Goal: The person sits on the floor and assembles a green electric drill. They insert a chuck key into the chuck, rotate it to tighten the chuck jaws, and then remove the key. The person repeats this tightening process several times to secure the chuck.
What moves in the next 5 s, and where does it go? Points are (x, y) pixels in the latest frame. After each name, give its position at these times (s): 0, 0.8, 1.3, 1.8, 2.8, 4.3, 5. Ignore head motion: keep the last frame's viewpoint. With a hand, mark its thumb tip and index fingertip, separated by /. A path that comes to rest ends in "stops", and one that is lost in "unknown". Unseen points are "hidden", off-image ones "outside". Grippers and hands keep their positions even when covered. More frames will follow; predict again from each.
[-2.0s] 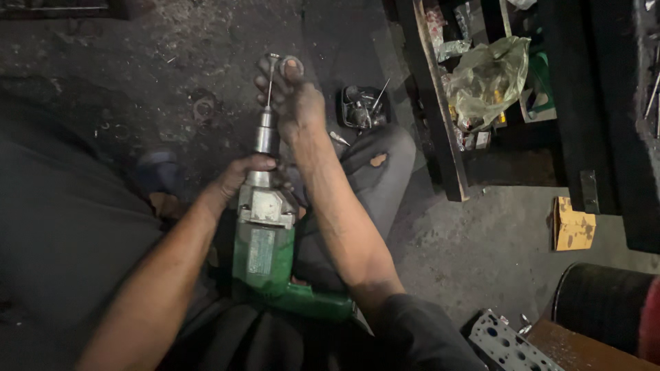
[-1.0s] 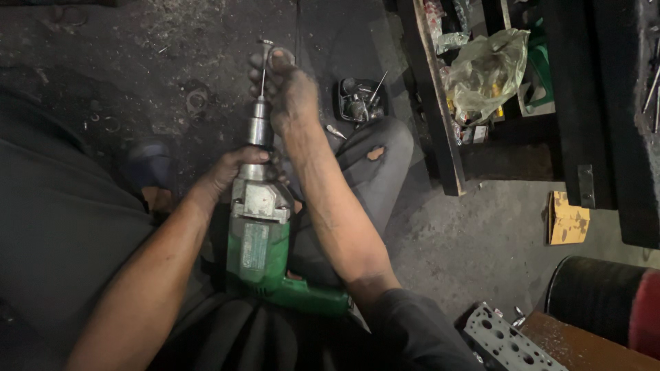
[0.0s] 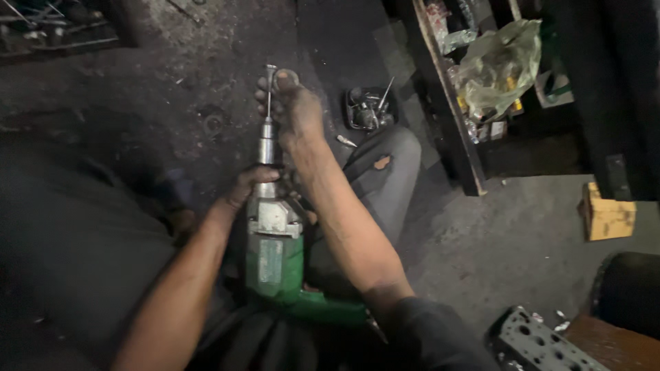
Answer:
green electric drill: (274, 241) (272, 240) (271, 243) (272, 248) (267, 247) (268, 251) (266, 253)
small grey abrasive ring: (286, 79) (288, 78) (270, 83) (282, 89) (290, 86) (283, 100) (280, 100)
small metal tube: hidden hidden (265, 55) (245, 81) stops
left hand: (274, 174)/(289, 173) (272, 176)/(283, 179) (275, 180)/(286, 179) (280, 188)/(296, 180) (277, 191)/(289, 192) (271, 194)/(287, 195) (270, 195)/(287, 195)
right hand: (283, 75)/(274, 76) (285, 75)/(279, 67) (249, 87)/(258, 86) (264, 89)/(269, 85) (271, 93)/(280, 89) (259, 106)/(269, 103) (253, 110)/(261, 102)

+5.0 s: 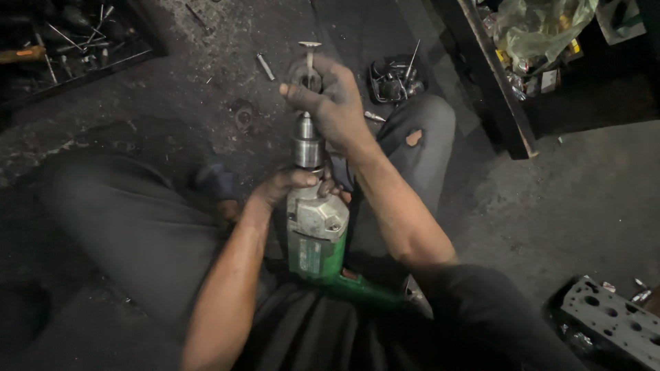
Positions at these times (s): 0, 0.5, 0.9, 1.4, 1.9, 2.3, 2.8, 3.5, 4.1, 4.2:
small grey abrasive ring: (307, 79) (305, 83) (304, 86) (305, 85) (319, 77) (320, 76) (323, 67) (326, 62) (324, 56) (321, 56)
left hand: (312, 179)/(329, 177) (310, 181)/(324, 176) (309, 183)/(328, 180) (308, 180)/(328, 181) (318, 190)/(337, 183) (321, 192)/(337, 183) (322, 191)/(338, 182) (324, 192)/(339, 184) (320, 183)/(336, 177) (322, 185)/(338, 179)
right hand: (282, 96)/(289, 85) (286, 97)/(291, 87) (288, 97)/(290, 87) (277, 93)/(283, 81) (293, 90)/(298, 90) (299, 88)/(306, 88) (305, 80)/(306, 70) (307, 68)/(311, 67) (299, 57)/(305, 58) (296, 63)/(301, 57)

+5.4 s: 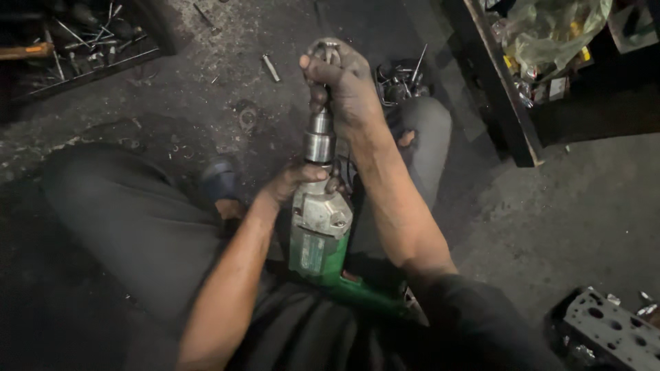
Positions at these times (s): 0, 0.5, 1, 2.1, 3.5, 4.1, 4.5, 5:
green electric drill: (320, 231) (317, 234) (315, 234) (315, 230) (309, 248) (306, 251) (311, 242) (315, 228)
small grey abrasive ring: (325, 55) (325, 56) (321, 57) hidden (299, 64) (284, 66) (278, 67) (294, 57)
left hand: (322, 175)/(336, 174) (322, 177)/(337, 174) (319, 177)/(337, 174) (322, 169)/(329, 169) (323, 180)/(326, 181) (316, 179)/(317, 178) (316, 175)/(315, 177) (322, 179)/(321, 178)
right hand: (304, 66)/(315, 60) (305, 61)/(312, 54) (296, 65)/(297, 44) (323, 46)/(315, 34) (267, 73)/(286, 75) (253, 76)/(270, 75) (250, 77)/(266, 76) (263, 67)/(274, 65)

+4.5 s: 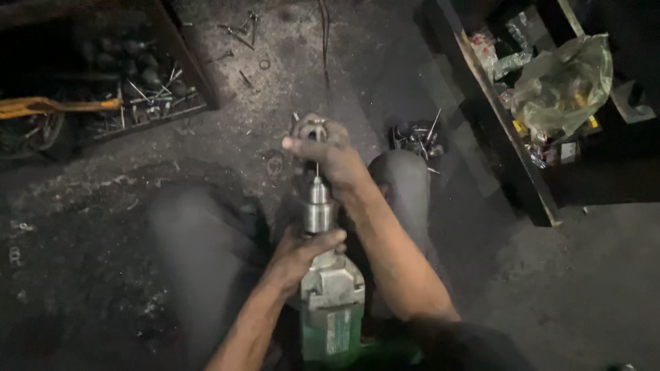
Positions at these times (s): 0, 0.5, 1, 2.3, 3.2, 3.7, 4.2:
green electric drill: (332, 297) (338, 284) (342, 280) (352, 277) (356, 275) stops
small grey abrasive ring: (312, 134) (327, 128) (338, 131) (345, 129) (343, 131) (342, 136) (346, 137)
left hand: (341, 231)/(338, 230) (346, 236)/(345, 232) (349, 244)/(351, 232) (351, 232)/(353, 226) (356, 231)/(359, 225) (359, 232)/(364, 222) (358, 235)/(364, 213)
right hand: (287, 143)/(301, 141) (300, 136)/(309, 133) (310, 143)/(318, 139) (324, 136)/(331, 129) (319, 140)/(328, 137) (316, 148)/(329, 145) (320, 147)/(329, 141)

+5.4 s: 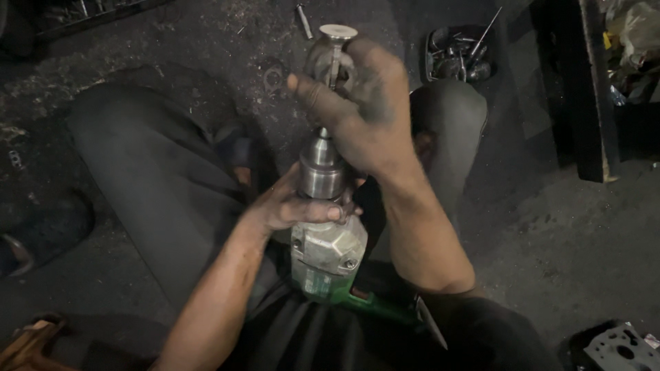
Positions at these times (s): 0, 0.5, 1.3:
green electric drill: (327, 254) (322, 255) (288, 273)
small grey abrasive ring: (332, 68) (334, 62) (291, 82)
left hand: (332, 214)/(353, 174) (326, 212)/(349, 182) (306, 228)/(328, 204)
right hand: (293, 84)/(304, 75) (288, 75)/(307, 69) (248, 84)/(279, 89)

